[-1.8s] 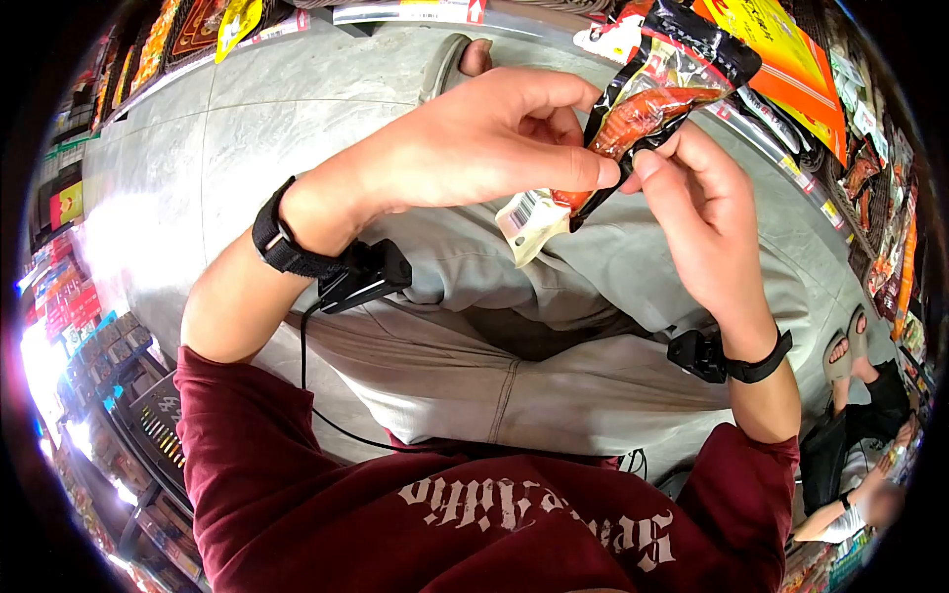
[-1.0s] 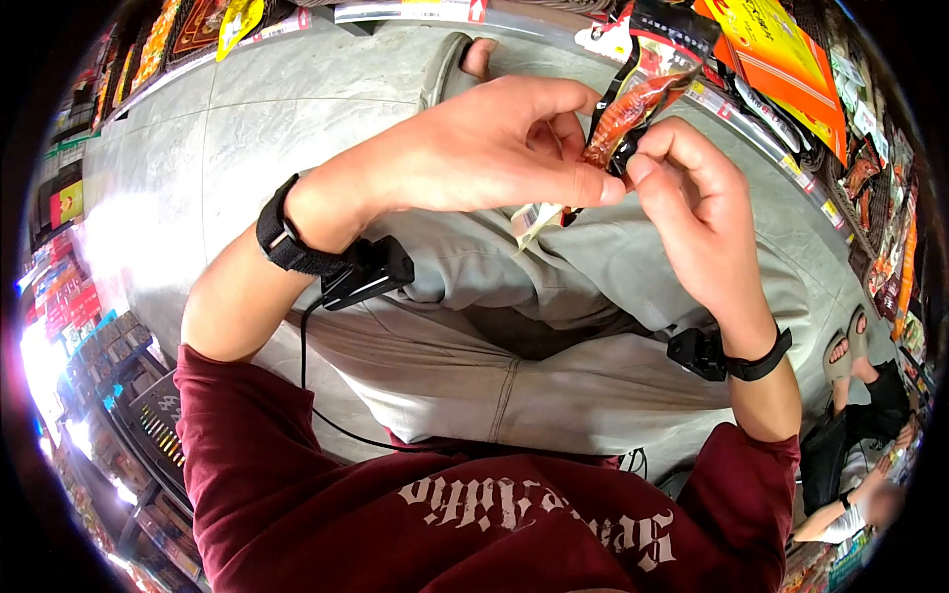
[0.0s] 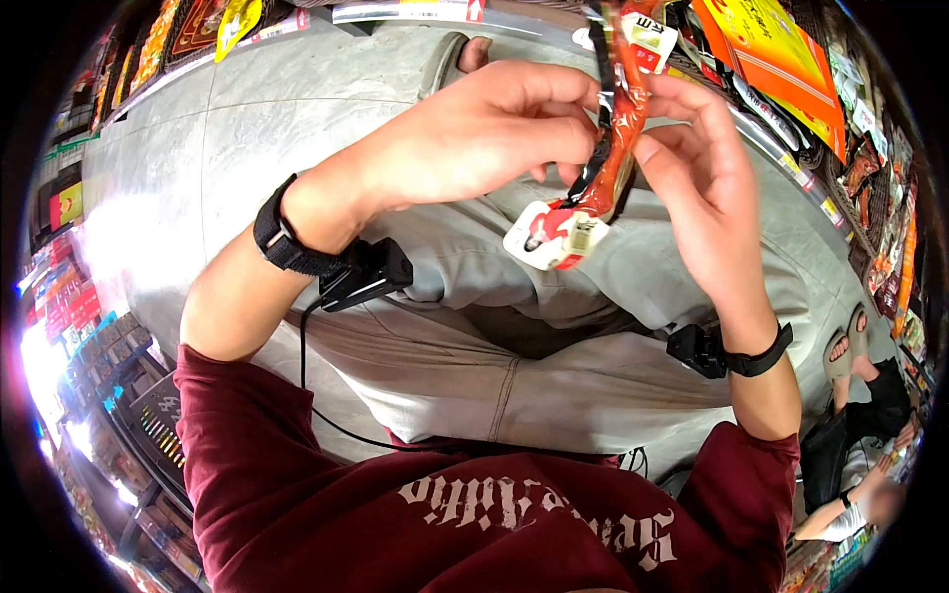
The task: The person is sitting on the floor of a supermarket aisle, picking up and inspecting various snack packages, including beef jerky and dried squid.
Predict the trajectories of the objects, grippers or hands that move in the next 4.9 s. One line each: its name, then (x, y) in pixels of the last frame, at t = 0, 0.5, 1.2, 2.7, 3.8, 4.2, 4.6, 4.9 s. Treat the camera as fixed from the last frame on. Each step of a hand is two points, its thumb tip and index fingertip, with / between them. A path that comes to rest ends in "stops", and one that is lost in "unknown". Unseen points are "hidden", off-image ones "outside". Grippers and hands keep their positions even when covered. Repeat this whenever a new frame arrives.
red chicken foot snack packet with black edges: (618, 126) (614, 112) (614, 103) (674, 12) stops
pale chicken foot in clear packet with white label: hidden hidden hidden (865, 77) (860, 82) (811, 63) (585, 86) (605, 64)
left hand: (587, 149)/(607, 152) (596, 144)/(607, 145) (591, 139)/(574, 135) (550, 145)/(589, 83) (528, 73)/(549, 61) (548, 91)/(568, 89) (577, 129)/(589, 97) (583, 109)/(605, 64)
right hand: (635, 148)/(646, 90) (632, 153)/(648, 88) (634, 154)/(651, 106) (850, 104)/(848, 76) (879, 111)/(886, 107) (843, 99)/(848, 90) (551, 255)/(549, 249) (635, 139)/(647, 122)

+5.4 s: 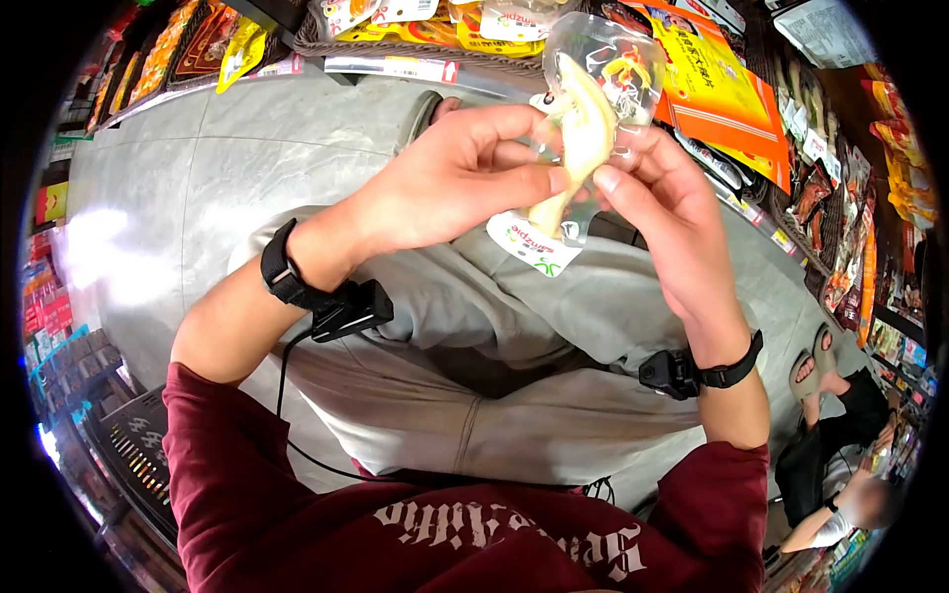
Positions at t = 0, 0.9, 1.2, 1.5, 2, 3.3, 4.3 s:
pale chicken foot in clear packet with white label: (584, 145) (568, 163) (570, 155) (574, 154) (574, 154) (584, 156) (631, 135)
left hand: (548, 180)/(569, 159) (551, 161)/(545, 184) (549, 173)/(548, 182) (555, 192)/(553, 181) (563, 199)/(555, 184) (545, 180)/(552, 146) (540, 174)/(543, 162)
right hand: (603, 182)/(597, 145) (588, 189)/(582, 162) (589, 180)/(581, 159) (587, 179)/(576, 161) (586, 181)/(583, 147) (588, 181)/(574, 141) (636, 156)/(645, 106)

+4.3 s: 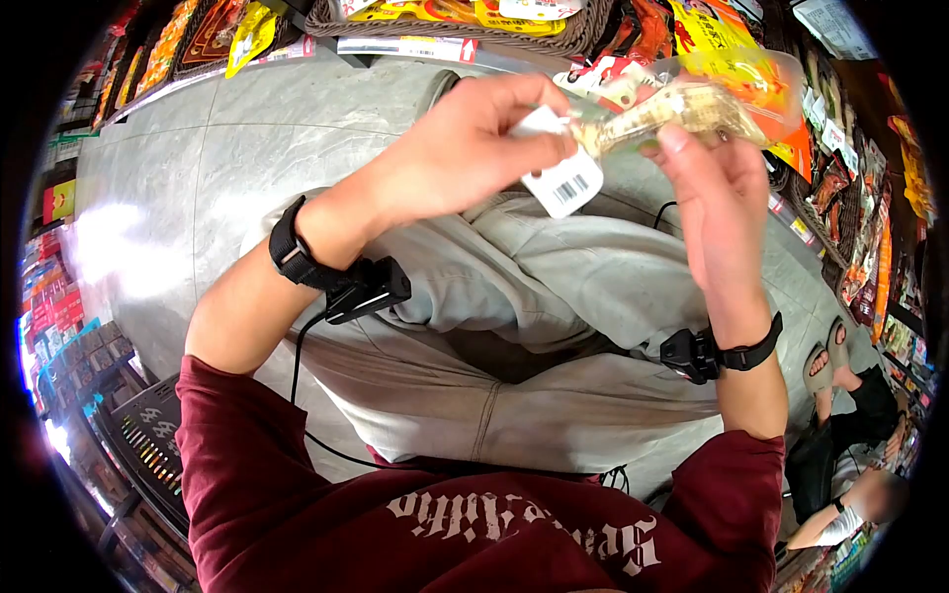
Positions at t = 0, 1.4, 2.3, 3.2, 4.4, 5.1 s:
pale chicken foot in clear packet with white label: (660, 116) (587, 149) (591, 153) (594, 152) (603, 140) (603, 137)
left hand: (565, 153)/(568, 141) (525, 162)/(502, 143) (562, 126)/(565, 82) (564, 151)/(577, 85) (560, 125)/(564, 85) (569, 132)/(569, 99)
right hand: (665, 138)/(673, 87) (607, 169)/(583, 153) (605, 162)/(582, 155) (611, 155)/(591, 130) (609, 153)/(597, 134) (615, 149)/(600, 131)

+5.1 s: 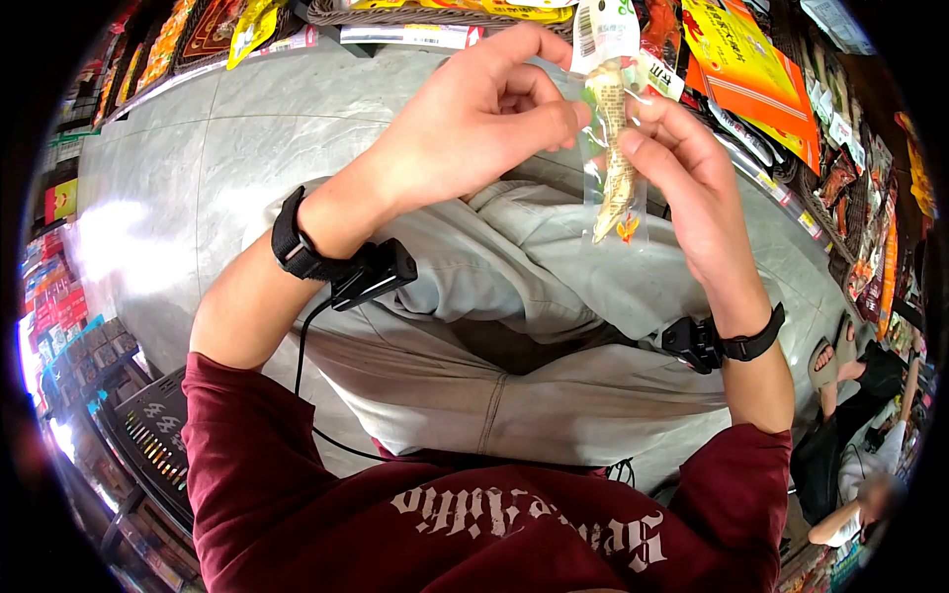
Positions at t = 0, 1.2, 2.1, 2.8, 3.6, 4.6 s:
left hand: (576, 120)/(576, 87) (570, 125)/(554, 118) (579, 131)/(570, 128) (585, 140)/(574, 140) (579, 138)/(576, 130) (593, 156)/(586, 130)
right hand: (623, 138)/(607, 120) (611, 148)/(612, 117) (633, 128)/(608, 113) (621, 144)/(613, 138) (616, 147)/(608, 141) (631, 142)/(614, 115)

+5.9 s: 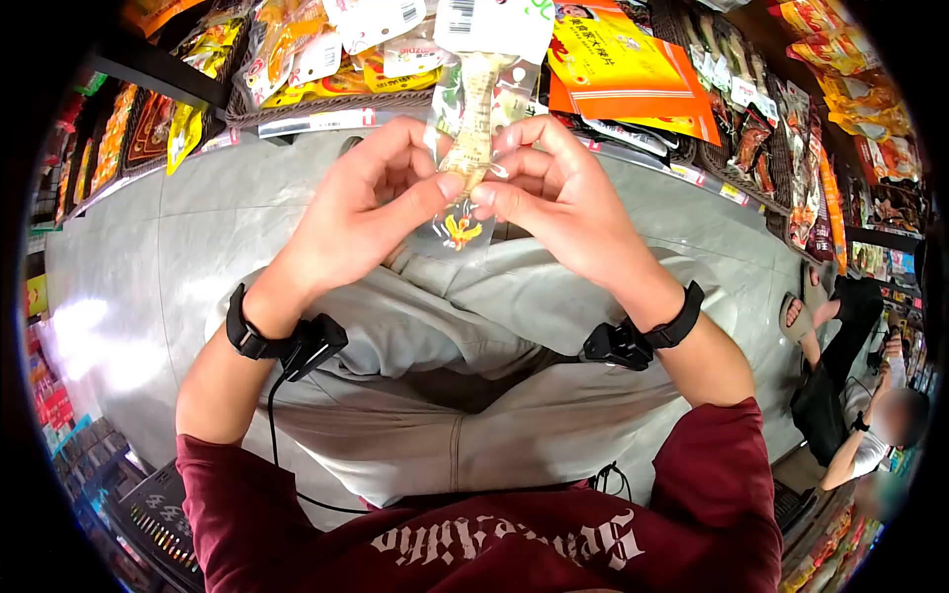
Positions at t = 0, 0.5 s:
pale chicken foot in clear packet with white label: (476, 113) (494, 96)
left hand: (456, 190)/(453, 161) (453, 190)/(441, 104)
right hand: (480, 199)/(492, 157) (501, 164)/(505, 129)

